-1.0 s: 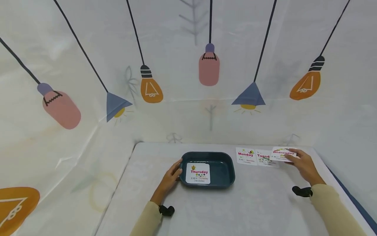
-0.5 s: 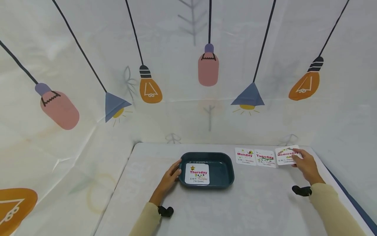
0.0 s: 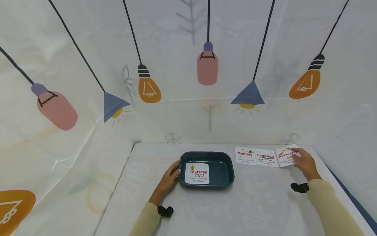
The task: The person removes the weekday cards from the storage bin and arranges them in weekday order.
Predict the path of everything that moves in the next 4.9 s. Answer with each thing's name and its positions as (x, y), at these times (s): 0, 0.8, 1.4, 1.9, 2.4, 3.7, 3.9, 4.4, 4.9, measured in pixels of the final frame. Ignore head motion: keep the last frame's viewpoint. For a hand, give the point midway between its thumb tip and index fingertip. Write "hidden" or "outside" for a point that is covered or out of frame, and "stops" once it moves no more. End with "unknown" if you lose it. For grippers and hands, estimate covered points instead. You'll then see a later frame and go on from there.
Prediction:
right hand: (298, 154) (297, 158) (298, 158) (298, 162) (296, 164) (258, 151) (246, 149) (222, 157) (209, 161)

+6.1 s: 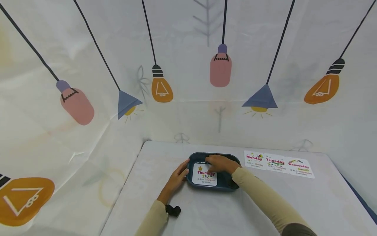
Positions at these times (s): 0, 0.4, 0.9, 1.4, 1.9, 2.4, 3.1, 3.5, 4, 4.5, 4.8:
Thursday card: (205, 174) (205, 174) (205, 174) (205, 173) (205, 172) (212, 168) (227, 167) (240, 167) (258, 171) (262, 179) (261, 180)
right hand: (208, 170) (208, 174) (207, 174) (206, 173) (205, 171) (212, 162) (228, 164) (244, 166) (263, 169) (267, 177) (265, 179)

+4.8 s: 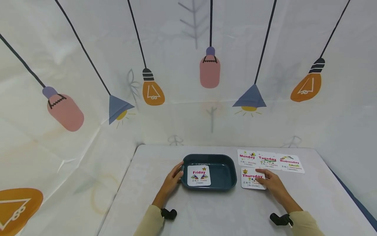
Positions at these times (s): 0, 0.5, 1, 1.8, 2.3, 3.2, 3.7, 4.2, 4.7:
right hand: (258, 177) (258, 178) (256, 178) (255, 182) (255, 182) (244, 169) (228, 164) (216, 163) (204, 166)

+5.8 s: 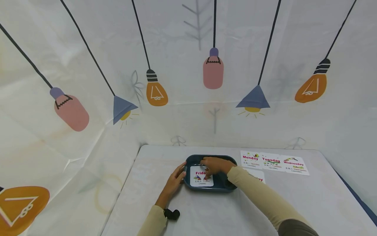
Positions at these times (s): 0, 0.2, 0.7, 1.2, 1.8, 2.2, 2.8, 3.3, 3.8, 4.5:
Friday card: (202, 176) (202, 176) (202, 176) (202, 176) (202, 175) (204, 174) (206, 169) (212, 166) (232, 167) (271, 172)
right hand: (203, 174) (203, 177) (204, 179) (203, 178) (203, 178) (204, 174) (206, 165) (215, 163) (235, 165) (277, 171)

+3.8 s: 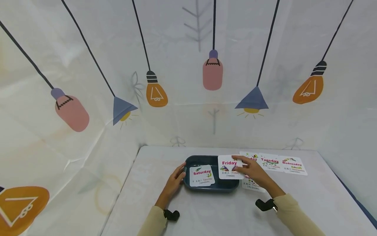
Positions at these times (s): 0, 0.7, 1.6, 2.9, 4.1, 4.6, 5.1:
Friday card: (231, 167) (270, 172) (280, 183) (278, 184) stops
right hand: (235, 165) (275, 171) (287, 181) (284, 184) (283, 186) stops

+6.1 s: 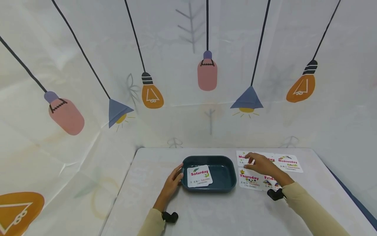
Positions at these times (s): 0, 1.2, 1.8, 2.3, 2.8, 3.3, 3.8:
right hand: (247, 166) (210, 166) (203, 171) (201, 174) (200, 179) stops

